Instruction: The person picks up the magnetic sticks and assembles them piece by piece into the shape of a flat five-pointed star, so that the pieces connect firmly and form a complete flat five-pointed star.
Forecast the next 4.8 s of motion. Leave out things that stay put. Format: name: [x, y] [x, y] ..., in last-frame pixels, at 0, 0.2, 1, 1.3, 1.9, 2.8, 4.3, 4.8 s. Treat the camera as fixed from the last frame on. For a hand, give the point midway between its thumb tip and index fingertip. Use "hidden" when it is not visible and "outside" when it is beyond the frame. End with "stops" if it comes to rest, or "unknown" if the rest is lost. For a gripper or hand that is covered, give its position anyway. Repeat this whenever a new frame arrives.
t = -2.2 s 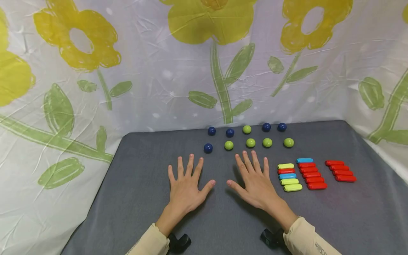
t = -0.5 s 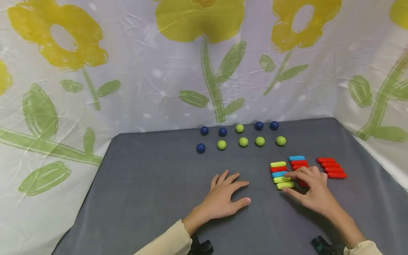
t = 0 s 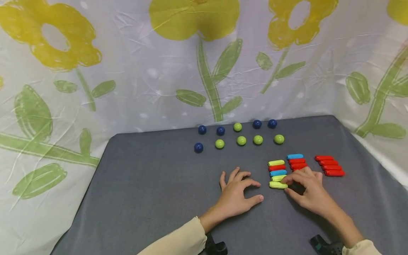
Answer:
yellow-green magnetic stick: [278, 185] [275, 187] [256, 198] [243, 196] [220, 191] [210, 188] [205, 183] [204, 182]
green magnetic ball: [219, 144] [219, 144] [219, 144] [219, 144] [219, 144] [219, 144] [216, 161] [218, 177]
left hand: [256, 190] [258, 190] [246, 197] [234, 198] [212, 192] [205, 190] [201, 184] [201, 183]
right hand: [277, 187] [273, 189] [253, 198] [240, 196] [219, 190] [209, 185] [209, 161] [212, 176]

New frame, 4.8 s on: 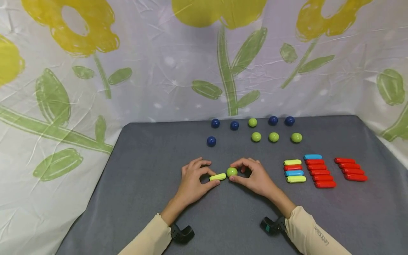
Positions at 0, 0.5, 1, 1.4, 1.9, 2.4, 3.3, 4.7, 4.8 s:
green magnetic ball: [231, 173] [232, 175] [227, 179] [226, 179] [226, 180] [226, 179] [227, 178] [226, 181] [225, 181]
yellow-green magnetic stick: [296, 179] [296, 179] [296, 179] [296, 179] [296, 179] [296, 179] [267, 183] [240, 182] [240, 183]
right hand: [225, 172] [225, 176] [223, 178] [223, 179] [231, 178] [278, 178] [259, 185] [232, 182] [231, 183]

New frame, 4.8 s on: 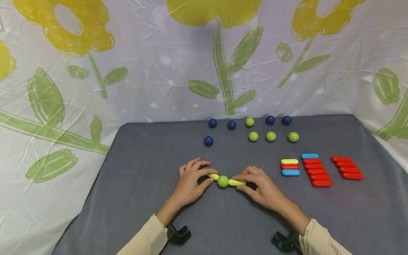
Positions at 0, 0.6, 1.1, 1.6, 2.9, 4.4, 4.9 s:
yellow-green magnetic stick: [213, 176] [213, 175] [210, 169] [208, 167] [205, 170] hidden [202, 161]
green magnetic ball: [222, 181] [220, 184] [217, 182] [214, 178] [211, 181] [207, 178] [208, 172]
yellow-green magnetic stick: [237, 183] [234, 187] [231, 188] [226, 185] [223, 186] [221, 180] [221, 177]
green magnetic ball: [253, 137] [253, 137] [253, 137] [253, 137] [253, 137] [235, 180] [235, 181]
right hand: [229, 183] [227, 187] [225, 189] [229, 183] [248, 137] [229, 178] [228, 181]

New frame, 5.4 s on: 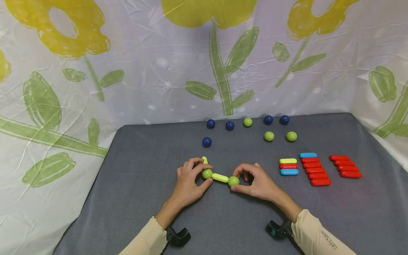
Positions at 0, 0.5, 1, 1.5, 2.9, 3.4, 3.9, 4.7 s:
yellow-green magnetic stick: [205, 161] [204, 163] [214, 192] [230, 198] [262, 228] [264, 232] stops
green magnetic ball: [207, 174] [207, 174] [228, 189] [240, 187] [258, 210] stops
yellow-green magnetic stick: [220, 178] [220, 177] [233, 176] [236, 174] [242, 201] [240, 207] stops
green magnetic ball: [233, 182] [234, 180] [237, 165] [232, 162] [229, 195] [226, 203] stops
left hand: [208, 173] [208, 173] [218, 189] [229, 197] [235, 168] [260, 161] [274, 164] [276, 165]
right hand: [227, 182] [228, 179] [237, 167] [231, 169] [234, 199] [233, 205] stops

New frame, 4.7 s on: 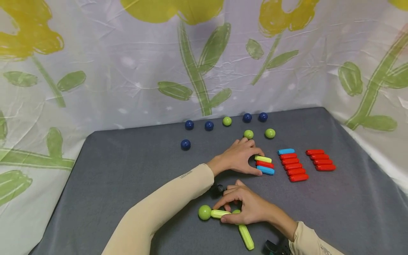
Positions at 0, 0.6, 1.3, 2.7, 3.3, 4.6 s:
yellow-green magnetic stick: [246, 237] [243, 233] [237, 215] [233, 203] [230, 196] [228, 208]
green magnetic ball: [237, 215] [237, 212] [236, 197] [232, 188] [234, 184] [239, 197]
yellow-green magnetic stick: [221, 214] [221, 208] [223, 187] [221, 178] [228, 171] [235, 185]
green magnetic ball: [205, 212] [206, 204] [212, 180] [210, 171] [220, 161] [230, 169]
light blue magnetic stick: [266, 170] [222, 174] [191, 178] [196, 176] [207, 161] [217, 166]
red magnetic stick: [265, 164] [221, 169] [188, 174] [182, 170] stops
yellow-green magnetic stick: [263, 159] [218, 164] [185, 170] [179, 166] stops
left hand: [257, 164] [215, 169] [184, 174] [194, 175] [189, 171] [174, 150]
right hand: [212, 213] [212, 206] [216, 185] [213, 177] [219, 164] [213, 167]

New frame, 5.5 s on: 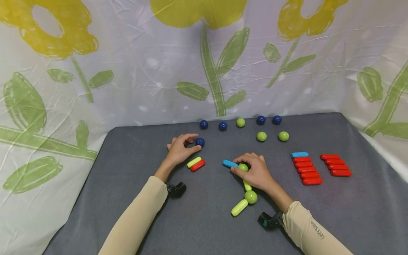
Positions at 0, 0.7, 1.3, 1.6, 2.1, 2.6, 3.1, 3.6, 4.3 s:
yellow-green magnetic stick: [240, 208] [240, 208] [240, 208] [243, 211] [244, 214] [227, 199] [220, 194] [223, 204] [229, 219]
green magnetic ball: [251, 197] [252, 197] [251, 197] [253, 199] [253, 201] [242, 196] [234, 195] [238, 202] [244, 212]
yellow-green magnetic stick: [247, 185] [248, 185] [248, 185] [248, 187] [248, 189] [245, 183] [242, 183] [243, 188] [244, 196]
green magnetic ball: [243, 169] [244, 169] [244, 169] [242, 171] [241, 173] [249, 168] hidden hidden [243, 179]
light blue magnetic stick: [230, 164] [231, 164] [231, 165] [228, 167] [227, 171] [239, 159] [242, 159] [239, 163] [232, 171]
dark blue magnetic ball: [200, 142] [200, 147] [211, 164] [213, 165] [213, 168] [231, 152] [238, 151] [232, 155] [222, 164]
left hand: [195, 140] [196, 146] [207, 163] [208, 165] [209, 167] [207, 160] [201, 163] [200, 165] [205, 167]
right hand: [226, 166] [227, 166] [227, 166] [224, 168] [223, 171] [233, 159] [235, 157] [231, 162] [224, 170]

